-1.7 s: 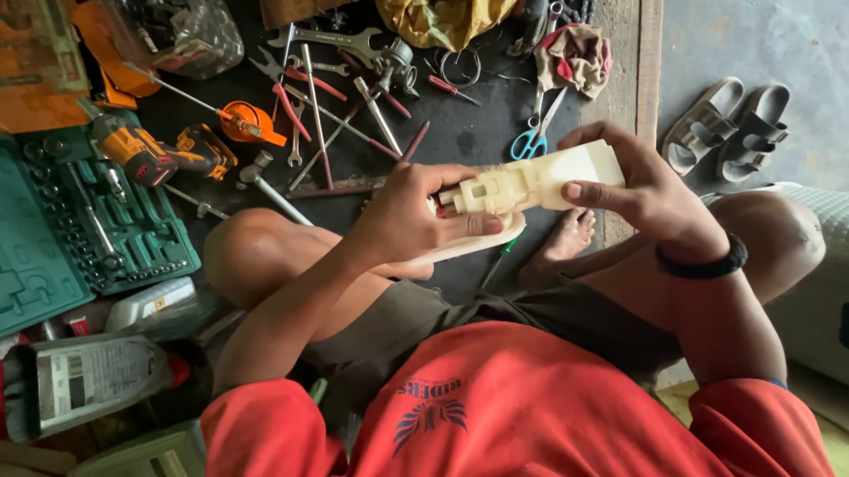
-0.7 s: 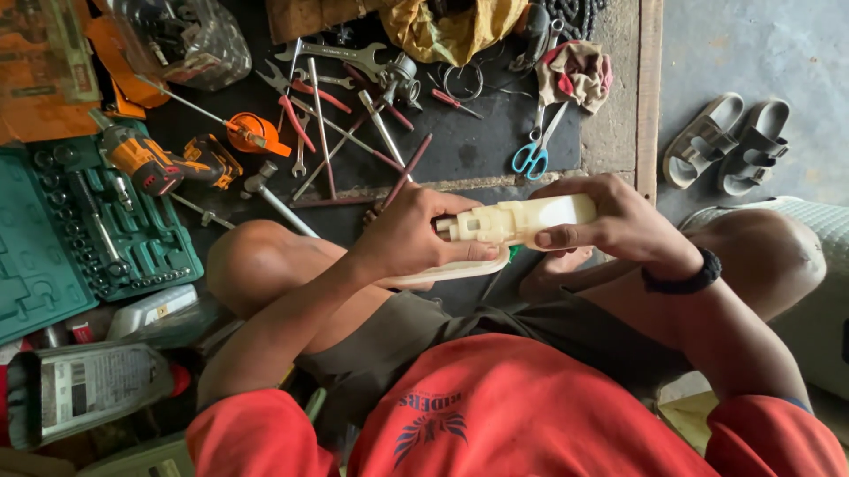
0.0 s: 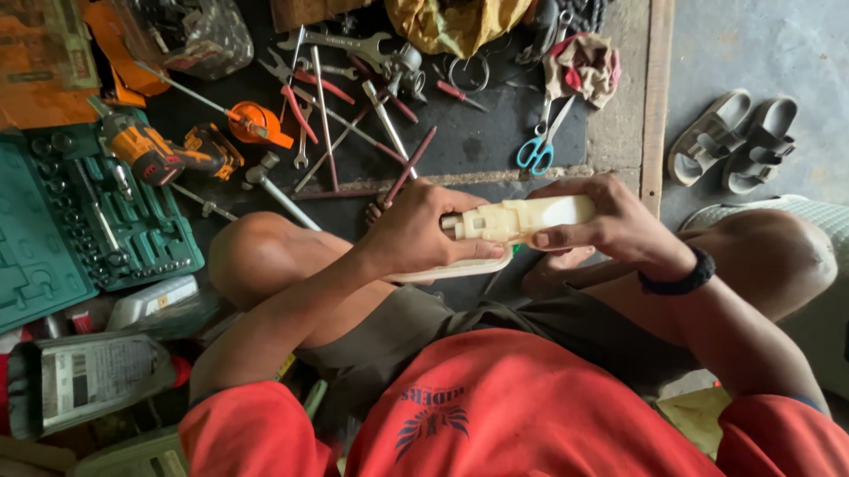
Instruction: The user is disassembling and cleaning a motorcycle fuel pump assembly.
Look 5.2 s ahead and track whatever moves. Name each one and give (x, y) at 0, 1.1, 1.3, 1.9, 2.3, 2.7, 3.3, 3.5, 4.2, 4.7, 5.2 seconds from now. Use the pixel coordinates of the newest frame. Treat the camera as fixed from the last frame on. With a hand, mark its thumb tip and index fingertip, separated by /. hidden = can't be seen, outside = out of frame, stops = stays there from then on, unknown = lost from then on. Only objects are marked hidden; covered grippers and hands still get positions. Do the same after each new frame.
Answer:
cream plastic fuel pump assembly: (511, 224) (520, 230) (527, 222) (515, 194) (525, 199) (483, 124) (494, 130) (495, 134) (508, 145) stops
left hand: (501, 259)/(496, 212) (504, 263)/(498, 219) (506, 258)/(499, 203) (480, 190)/(505, 202) (495, 187)/(525, 210) (489, 181)/(480, 161) (468, 170)/(475, 162) (470, 174)/(478, 167) (475, 178)/(483, 183) (486, 181)/(492, 162) (489, 186)/(496, 162)
right hand: (540, 239)/(527, 207) (546, 247)/(530, 213) (564, 238)/(540, 184) (643, 146)/(616, 134) (648, 117)/(628, 121) (517, 247)/(520, 153) (532, 242)/(510, 169) (533, 246)/(512, 171) (534, 248)/(507, 195) (536, 232)/(514, 194) (528, 240)/(515, 186)

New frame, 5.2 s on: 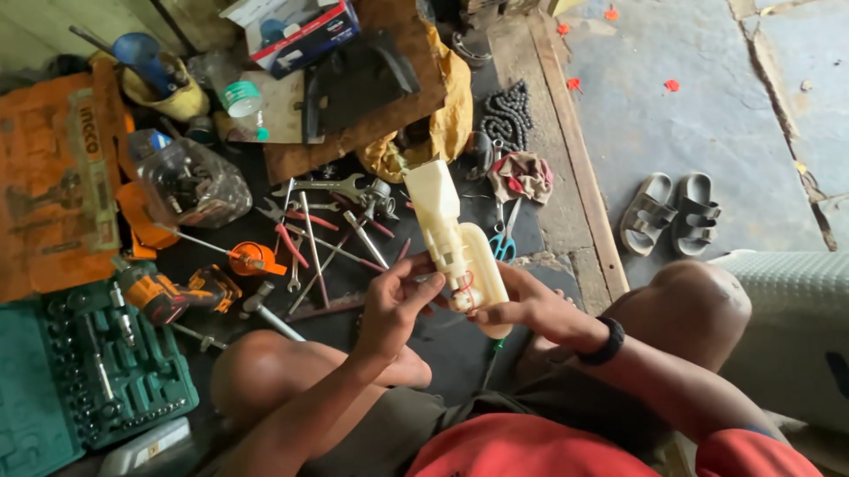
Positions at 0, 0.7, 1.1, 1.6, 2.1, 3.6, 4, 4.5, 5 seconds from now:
cream plastic fuel pump assembly: (452, 244) (483, 246) (423, 272) (425, 228) (465, 275) (523, 272) (539, 281) (526, 273) (537, 272)
left hand: (439, 279)/(444, 259) (438, 283)/(443, 247) (446, 287)/(445, 239) (422, 253)/(406, 213) (367, 237)/(356, 213) (383, 245)/(378, 229) (372, 244)/(367, 230) (377, 242)/(372, 228) (430, 305)/(420, 257)
right hand: (481, 317)/(465, 276) (489, 289)/(477, 242) (482, 291)/(474, 234) (476, 203)/(481, 144) (474, 288)/(482, 271) (502, 260)/(495, 240) (510, 274)/(515, 267) (485, 271)/(490, 253) (506, 265)/(515, 255)

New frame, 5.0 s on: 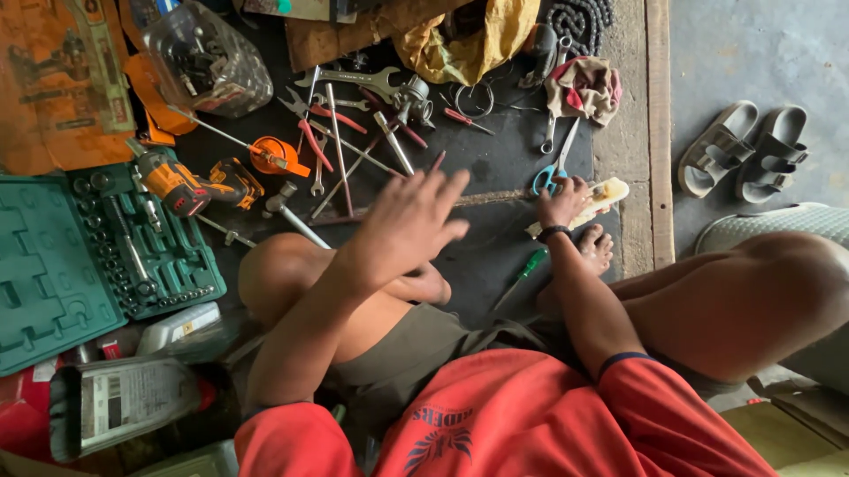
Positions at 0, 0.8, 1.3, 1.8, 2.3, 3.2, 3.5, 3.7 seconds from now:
cream plastic fuel pump assembly: (588, 203) (592, 202) (593, 202) (592, 199) (594, 189) (613, 244) stops
left hand: (464, 227)/(460, 169) (460, 242)/(456, 179) (460, 246)/(456, 179) (468, 261)/(467, 193) (467, 264)/(474, 191) (442, 274)/(480, 211) (442, 261)/(487, 205) (455, 242)/(508, 186)
right hand: (544, 189)/(556, 178) (539, 190)/(548, 179) (539, 190)/(548, 179) (537, 190)/(546, 179) (541, 173)/(551, 164) outside unknown

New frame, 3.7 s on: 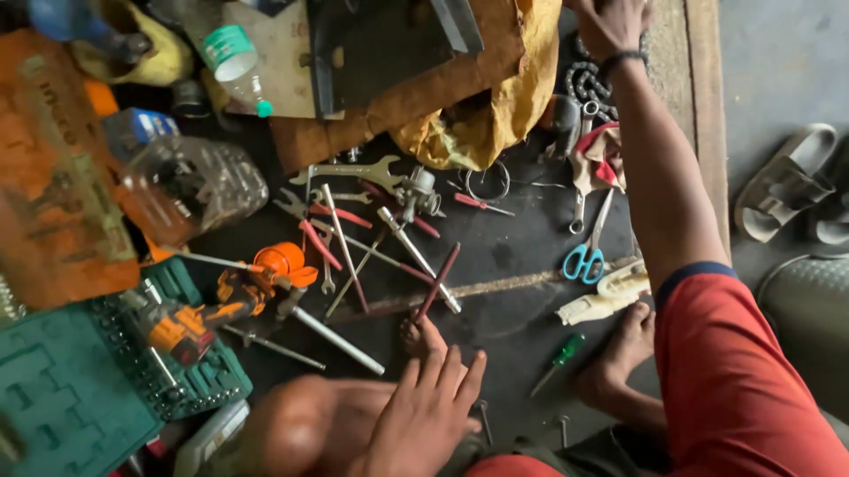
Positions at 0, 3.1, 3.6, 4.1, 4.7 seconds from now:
curved metal brake shoe: hidden hidden hidden (426, 203) (399, 240)

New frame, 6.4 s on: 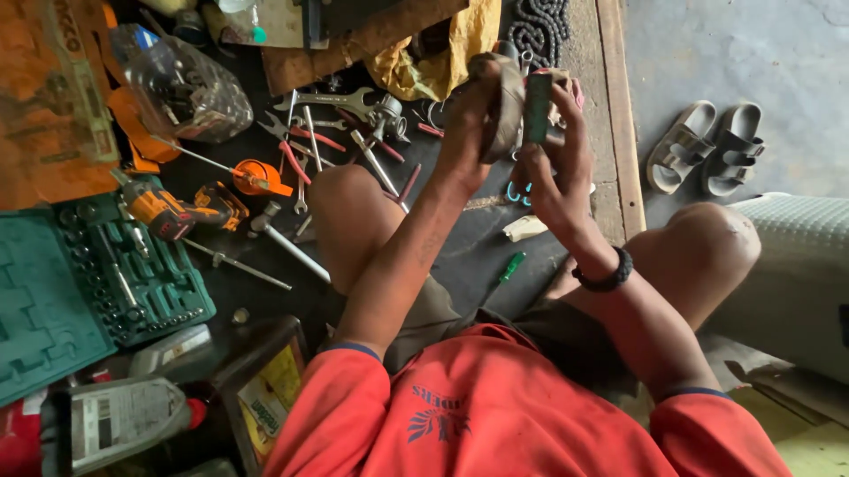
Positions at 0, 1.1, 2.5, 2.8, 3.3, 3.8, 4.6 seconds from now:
curved metal brake shoe: (501, 109) (485, 120) (493, 136) (488, 135) (491, 142) (490, 141) (509, 157)
flat dark metal file: (537, 111) (519, 127) (519, 129) (510, 135) (511, 135) (510, 134) (527, 113)
left hand: (478, 67)/(507, 79) (493, 78)/(511, 88) (494, 102)/(511, 120) (485, 101)/(499, 117) (483, 106)/(498, 129) (482, 104)/(497, 128) (504, 112)/(516, 141)
right hand: (535, 150)/(557, 89) (520, 162)/(547, 93) (521, 162)/(540, 99) (513, 172)/(530, 110) (515, 170)/(520, 110) (515, 168)/(520, 110) (526, 149)/(534, 92)

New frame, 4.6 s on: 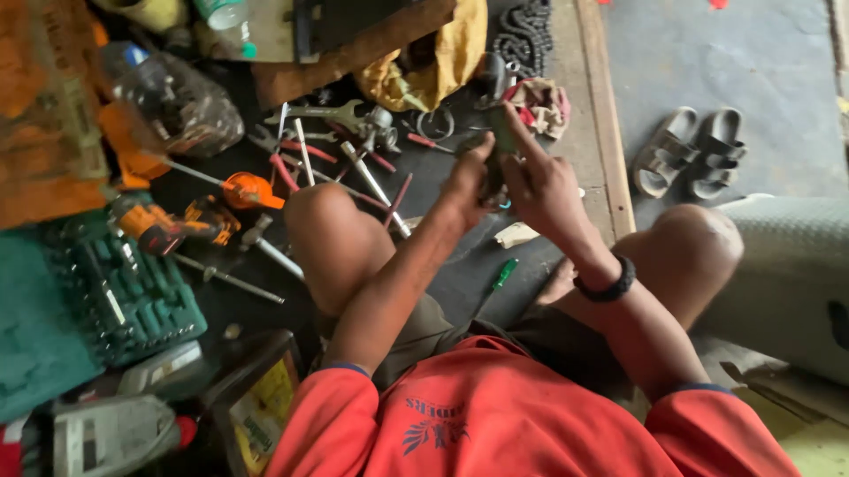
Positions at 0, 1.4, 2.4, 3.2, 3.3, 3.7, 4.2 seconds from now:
curved metal brake shoe: (491, 172) (468, 151) (452, 187) (449, 197) (450, 195) (452, 190) (453, 186)
flat dark metal file: (504, 133) (487, 142) (465, 180) (458, 185) (458, 182) (461, 176) (464, 175)
left hand: (483, 130)/(497, 157) (457, 114)/(477, 137) (450, 167)/(451, 179) (445, 201)/(442, 177) (448, 199)/(442, 176) (451, 196)/(450, 177) (460, 189)/(451, 184)
right hand: (505, 167)/(509, 112) (492, 174)/(497, 119) (458, 190)/(472, 165) (457, 192)/(460, 169) (455, 191)/(459, 169) (457, 187)/(465, 158) (461, 194)/(471, 162)

